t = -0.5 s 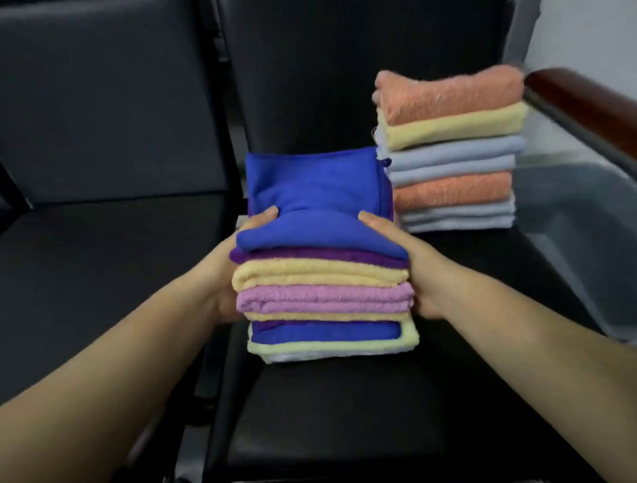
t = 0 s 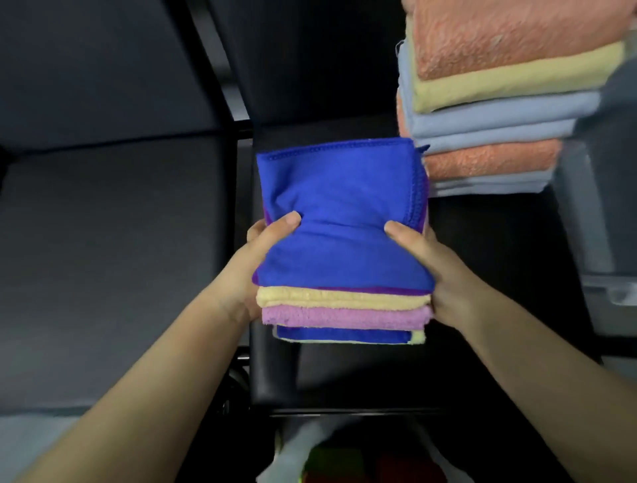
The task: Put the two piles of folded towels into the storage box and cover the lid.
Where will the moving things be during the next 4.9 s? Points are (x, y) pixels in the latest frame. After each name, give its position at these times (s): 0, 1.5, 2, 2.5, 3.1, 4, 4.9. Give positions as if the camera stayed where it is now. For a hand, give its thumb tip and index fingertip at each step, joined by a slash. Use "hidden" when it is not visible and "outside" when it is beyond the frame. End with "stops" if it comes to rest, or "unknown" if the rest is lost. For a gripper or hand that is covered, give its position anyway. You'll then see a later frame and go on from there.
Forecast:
towel pile with blue top: (343, 239) outside (593, 134) (608, 121) stops
towel pile with orange top: (503, 95) (503, 95) (503, 95) (503, 95) (478, 97) outside (577, 218)
left hand: (304, 218)/(292, 220) outside (594, 130)/(564, 145) outside (483, 37)/(441, 108) outside (616, 191)/(567, 207)
right hand: (383, 233)/(390, 210) outside (627, 131)/(607, 161) outside (530, 30)/(508, 124) outside outside/(621, 208)

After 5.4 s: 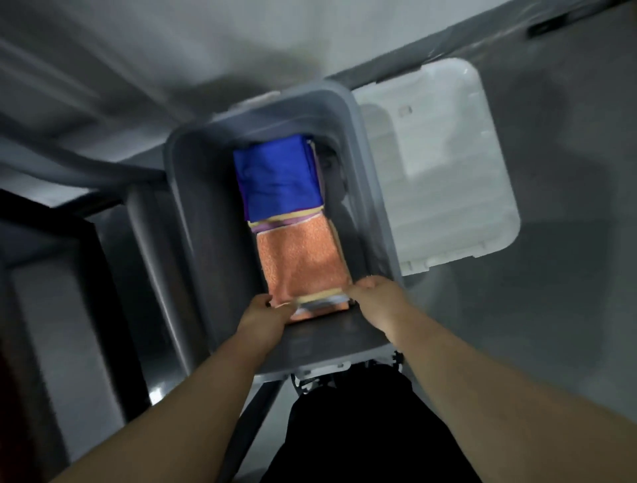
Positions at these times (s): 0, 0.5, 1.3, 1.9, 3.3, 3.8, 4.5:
towel pile with orange top: (303, 266) (285, 252) (285, 252) (285, 252) hidden hidden hidden
white plastic box lid: (438, 167) (438, 167) (515, 147) (383, 201) (301, 226) (299, 226) (290, 222)
left hand: (301, 296)/(283, 299) (459, 259)/(453, 247) outside/(576, 158) (326, 301)/(313, 288) (270, 349)/(285, 362) (271, 348)/(287, 362) (247, 198)/(201, 177)
right hand: (345, 284)/(355, 299) (456, 271)/(457, 277) (541, 267)/(547, 259) (416, 332)/(418, 341) (342, 317)/(346, 339) (340, 334)/(346, 341) (276, 172)/(277, 159)

